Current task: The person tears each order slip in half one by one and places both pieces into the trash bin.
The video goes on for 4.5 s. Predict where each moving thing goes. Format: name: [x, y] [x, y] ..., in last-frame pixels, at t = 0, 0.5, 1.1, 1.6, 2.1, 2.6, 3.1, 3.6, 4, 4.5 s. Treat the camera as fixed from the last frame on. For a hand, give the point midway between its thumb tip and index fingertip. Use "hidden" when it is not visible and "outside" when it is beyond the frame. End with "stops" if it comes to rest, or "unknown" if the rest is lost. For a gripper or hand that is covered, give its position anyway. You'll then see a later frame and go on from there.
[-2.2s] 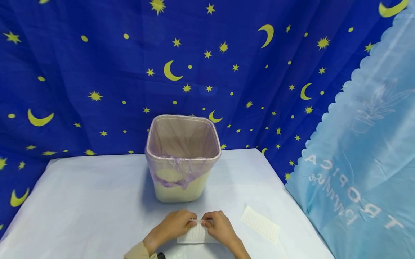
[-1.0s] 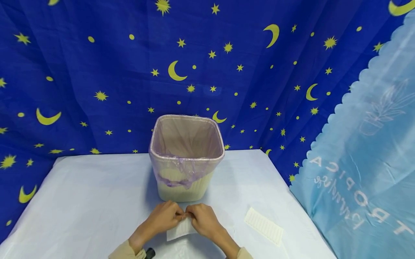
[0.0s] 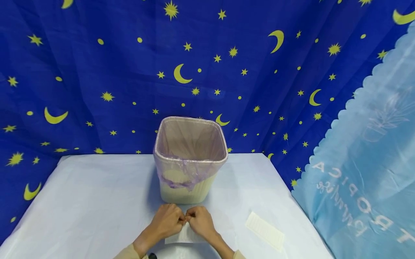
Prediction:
white paper order slip: [185, 233] [184, 233] [182, 230] [185, 231] [188, 230] [186, 229] [191, 226] [191, 224] [190, 221] [190, 219]
left hand: [176, 223] [182, 227] [185, 225] [180, 228] [180, 226] [187, 228] [190, 223] [187, 226] [189, 223] [189, 219]

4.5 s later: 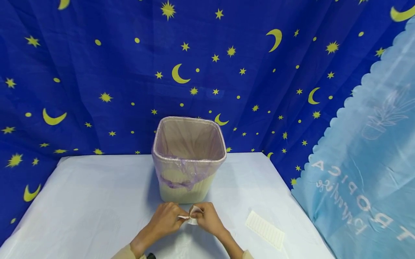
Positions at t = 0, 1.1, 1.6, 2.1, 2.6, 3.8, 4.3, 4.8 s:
white paper order slip: [189, 219] [187, 220] [189, 218] [194, 216] [194, 217] [189, 182] [188, 161] [190, 144]
left hand: [188, 219] [186, 224] [187, 221] [184, 213] [178, 215] [171, 182] [173, 157] [179, 137]
right hand: [189, 217] [188, 223] [190, 220] [191, 219] [192, 218] [195, 176] [199, 153] [200, 136]

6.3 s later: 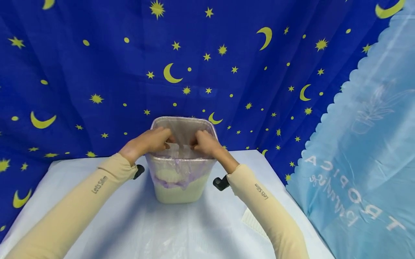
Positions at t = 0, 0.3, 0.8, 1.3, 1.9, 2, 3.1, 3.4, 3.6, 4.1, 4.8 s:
left hand: [169, 147] [168, 150] [168, 151] [173, 149] [190, 148] [195, 150] [252, 168] [259, 173] [262, 179] [263, 188] [258, 203]
right hand: [193, 149] [194, 152] [191, 154] [188, 153] [191, 144] [195, 145] [249, 157] [257, 164] [261, 171] [262, 184] [258, 198]

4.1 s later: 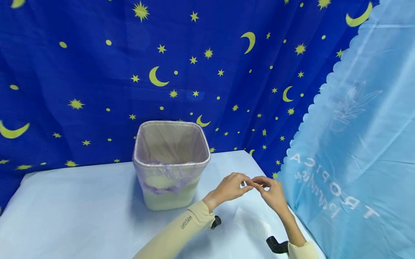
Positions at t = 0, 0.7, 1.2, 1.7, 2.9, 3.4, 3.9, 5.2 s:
white paper order slip: [252, 225] [252, 225] [252, 225] [252, 225] [247, 218] [246, 218] [243, 219] [201, 221]
left hand: [252, 188] [248, 202] [243, 205] [239, 207] [237, 216] [239, 216] [231, 214] [184, 217]
right hand: [251, 183] [247, 197] [246, 205] [243, 210] [242, 217] [241, 218] [236, 215] [189, 215]

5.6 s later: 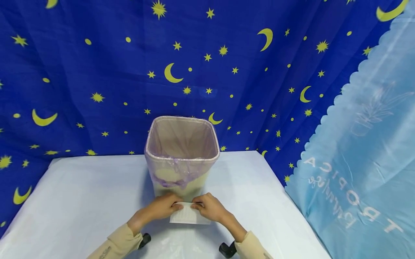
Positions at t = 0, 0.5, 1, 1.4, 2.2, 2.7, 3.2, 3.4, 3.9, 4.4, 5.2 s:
white paper order slip: [190, 214] [181, 212] [178, 207] [178, 208] [179, 210] [180, 213] [179, 216] [179, 216] [181, 213] [182, 215] [178, 212]
left hand: [180, 209] [174, 208] [173, 202] [172, 202] [174, 202] [169, 205] [175, 213] [177, 212] [173, 210] [178, 212] [175, 213]
right hand: [190, 208] [183, 205] [179, 198] [179, 198] [181, 199] [180, 201] [178, 207] [179, 210] [181, 206] [181, 208] [181, 210]

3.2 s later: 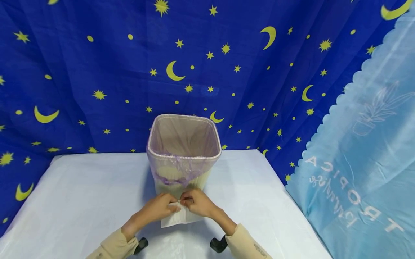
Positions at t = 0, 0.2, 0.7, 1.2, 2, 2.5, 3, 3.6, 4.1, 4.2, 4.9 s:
white paper order slip: [181, 214] [181, 214] [182, 211] [183, 213] [180, 210] [184, 206] [180, 208] [180, 205] [182, 205] [183, 206] [187, 208]

